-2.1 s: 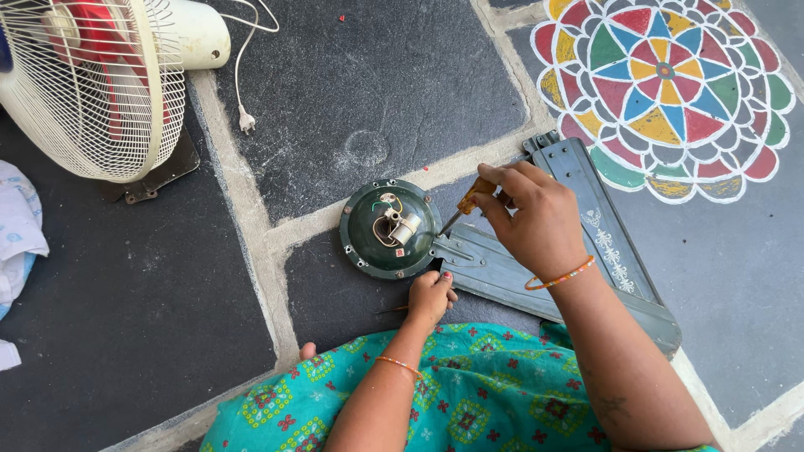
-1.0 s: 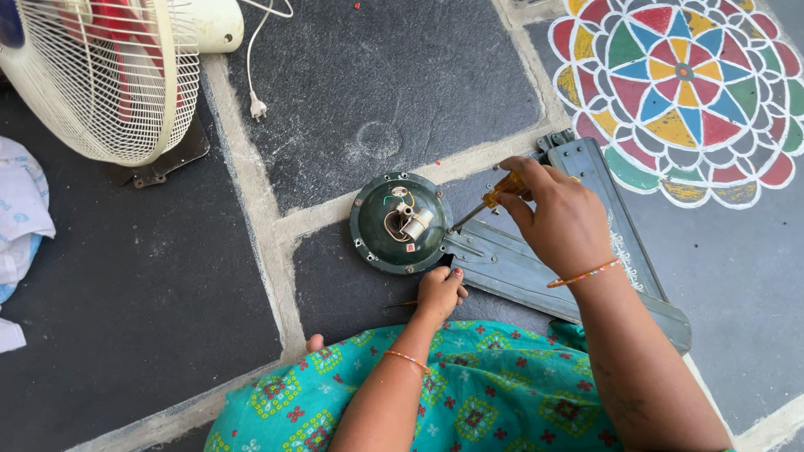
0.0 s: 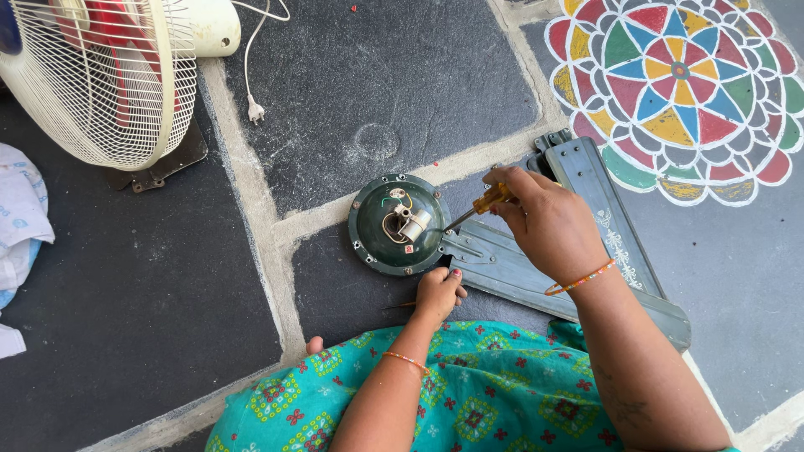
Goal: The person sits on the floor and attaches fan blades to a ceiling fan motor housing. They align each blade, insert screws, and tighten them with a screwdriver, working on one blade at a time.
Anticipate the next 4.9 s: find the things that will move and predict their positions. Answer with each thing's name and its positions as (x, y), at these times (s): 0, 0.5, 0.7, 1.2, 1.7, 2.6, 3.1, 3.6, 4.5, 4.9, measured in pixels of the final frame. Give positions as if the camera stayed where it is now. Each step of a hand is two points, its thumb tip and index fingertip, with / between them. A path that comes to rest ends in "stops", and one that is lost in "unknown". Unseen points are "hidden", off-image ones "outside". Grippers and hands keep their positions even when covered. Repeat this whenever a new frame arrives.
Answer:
yellow-handled screwdriver: (482, 203) (482, 204) (483, 203) (483, 202) (478, 205) (496, 210) (496, 229) (583, 316) (610, 270) (598, 259)
round dark green fan motor housing: (398, 225) (398, 225) (398, 225) (398, 225) (398, 225) (398, 225) (398, 225) (398, 225) (391, 244) (387, 239)
dark green fan blade: (563, 285) (561, 285) (561, 285) (562, 285) (558, 285) (557, 289) (557, 292) (589, 324) (616, 274) (596, 227)
left hand: (459, 271)/(461, 287) (459, 271)/(461, 287) (459, 271)/(461, 287) (458, 271)/(460, 287) (457, 270)/(460, 284) (453, 268)/(455, 284) (454, 274)/(455, 289) (476, 281)/(456, 290) (423, 274)/(411, 236) (423, 274)/(410, 239)
right hand: (495, 204)/(493, 177) (495, 204)/(491, 178) (496, 203)/(491, 175) (496, 198)/(490, 171) (486, 200)/(487, 178) (500, 186)/(522, 182) (499, 225)/(522, 212) (582, 297)/(598, 292) (605, 270)/(621, 265) (602, 255)/(618, 251)

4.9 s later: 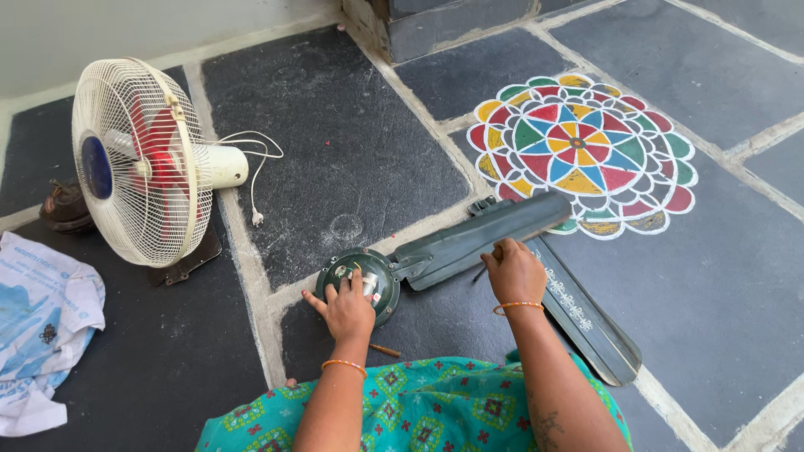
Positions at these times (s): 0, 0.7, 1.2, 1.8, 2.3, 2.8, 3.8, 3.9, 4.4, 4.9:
yellow-handled screwdriver: (490, 261) (491, 264) (484, 268) (446, 297) stops
round dark green fan motor housing: (357, 286) (352, 301) (353, 304) (354, 301) (354, 297) (350, 298) (352, 293) (352, 293) (344, 293) (345, 297)
dark green fan blade: (484, 239) (365, 193) (312, 206) (321, 196) stops
small metal screw: hidden (434, 274) (434, 274) (434, 274) (434, 274) (434, 274) (434, 274) (440, 268) (445, 263) (450, 256)
left hand: (369, 298)/(355, 272) (361, 307)/(344, 278) (356, 312)/(344, 280) (361, 318)/(348, 279) (359, 305)/(349, 276) (365, 299)/(350, 269) (371, 296)/(352, 264) (370, 295)/(352, 263) (370, 293)/(353, 263) (367, 273)/(347, 262)
right hand: (484, 255)/(498, 251) (484, 257)/(498, 253) (486, 254)/(500, 250) (471, 333)/(470, 305) (472, 323)/(472, 309) (462, 289)/(465, 282) (451, 268)/(450, 264) (451, 274)/(449, 265) (468, 284)/(468, 281) (456, 258)/(456, 256)

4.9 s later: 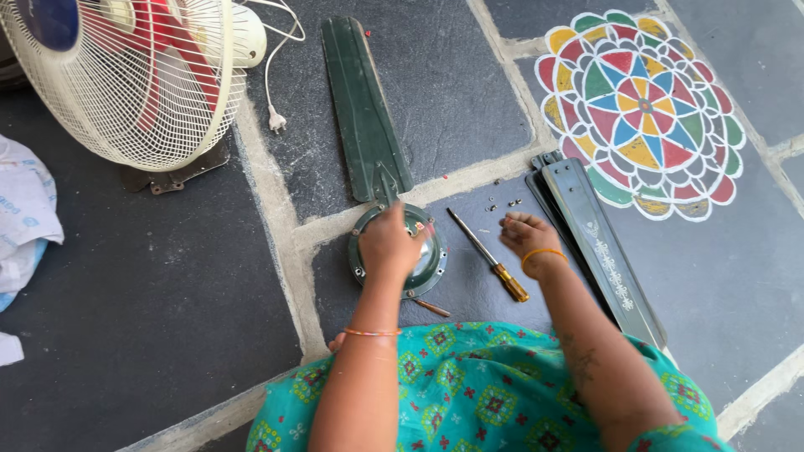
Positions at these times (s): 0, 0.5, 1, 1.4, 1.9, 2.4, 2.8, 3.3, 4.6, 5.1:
dark green fan blade: (366, 113) (366, 113) (366, 113) (434, 113) (516, 178) stops
small metal screw: (507, 218) (469, 229) (450, 238) hidden hidden hidden (449, 221) (443, 223) hidden hidden
left hand: (432, 229)/(400, 208) (410, 204)/(380, 195) (424, 244)/(417, 227) (401, 253)/(419, 232) (402, 246)/(414, 240) (408, 246)/(416, 248) stops
right hand: (511, 220)/(509, 217) (469, 237)/(466, 235) (450, 241)/(448, 239) (445, 269)/(443, 266) (448, 251)/(442, 247) (440, 233)/(437, 226) (457, 220)/(450, 210) (446, 226)/(445, 221) (441, 232)/(445, 229) (437, 234)/(436, 228)

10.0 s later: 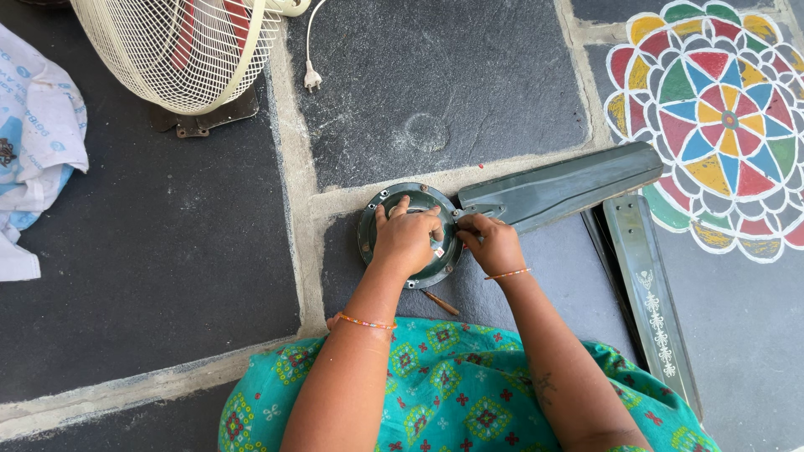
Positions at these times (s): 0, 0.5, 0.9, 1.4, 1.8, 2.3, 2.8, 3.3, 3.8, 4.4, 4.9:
right hand: (463, 235)/(462, 223) (463, 232)/(457, 211) (468, 231)/(459, 209) (459, 233)/(464, 207) (463, 234)/(465, 209) (462, 234)/(461, 226) (463, 236)/(463, 227) (463, 239)/(462, 225) (463, 234)/(460, 225) (463, 233)/(462, 226) (463, 236)/(468, 229)

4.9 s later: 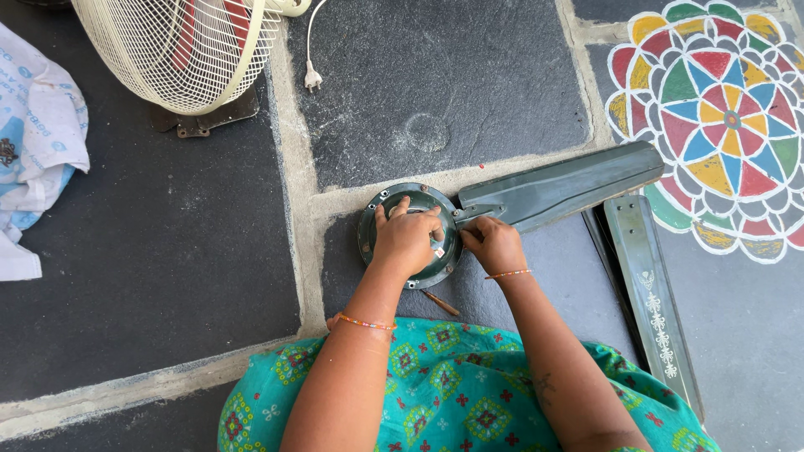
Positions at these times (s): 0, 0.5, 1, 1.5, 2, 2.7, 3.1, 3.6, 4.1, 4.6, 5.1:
left hand: (432, 244)/(436, 243) (431, 243)/(438, 244) (436, 247)/(437, 244) (434, 245)/(438, 243) (432, 243)/(431, 193) (436, 245)/(386, 190) stops
right hand: (464, 235)/(469, 228) (464, 236)/(460, 228) (465, 235)/(466, 224) (470, 227)/(473, 225) (538, 217)/(537, 232) (523, 223)/(527, 235) (521, 226)/(524, 239) (537, 235)/(543, 236) (483, 230)/(488, 215) (468, 230)/(465, 223) (468, 233)/(472, 227)

